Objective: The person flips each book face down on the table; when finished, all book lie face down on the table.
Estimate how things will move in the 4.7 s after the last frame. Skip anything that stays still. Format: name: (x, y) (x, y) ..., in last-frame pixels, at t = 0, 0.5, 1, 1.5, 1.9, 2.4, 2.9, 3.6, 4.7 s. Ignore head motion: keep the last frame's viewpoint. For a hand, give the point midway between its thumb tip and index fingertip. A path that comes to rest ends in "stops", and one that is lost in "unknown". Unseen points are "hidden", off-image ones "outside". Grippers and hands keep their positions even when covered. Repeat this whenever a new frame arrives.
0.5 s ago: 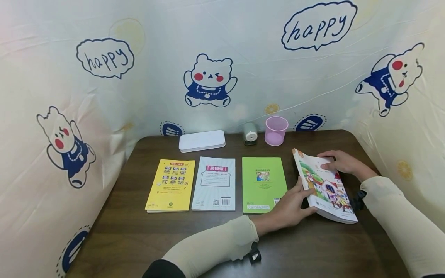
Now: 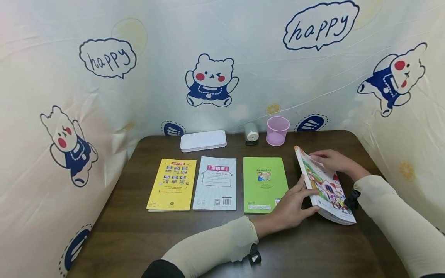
thick white book with colorful illustrated cover: (325, 185) (323, 183) (314, 177) (306, 168) (312, 169) (312, 178) (317, 182) (323, 185) (321, 185)
left hand: (313, 200) (318, 199) (320, 195) (324, 196) (329, 198) (329, 198) (335, 206) (317, 216) (313, 216)
right hand: (305, 156) (299, 146) (296, 134) (297, 133) (303, 135) (307, 140) (313, 147) (324, 153) (322, 158)

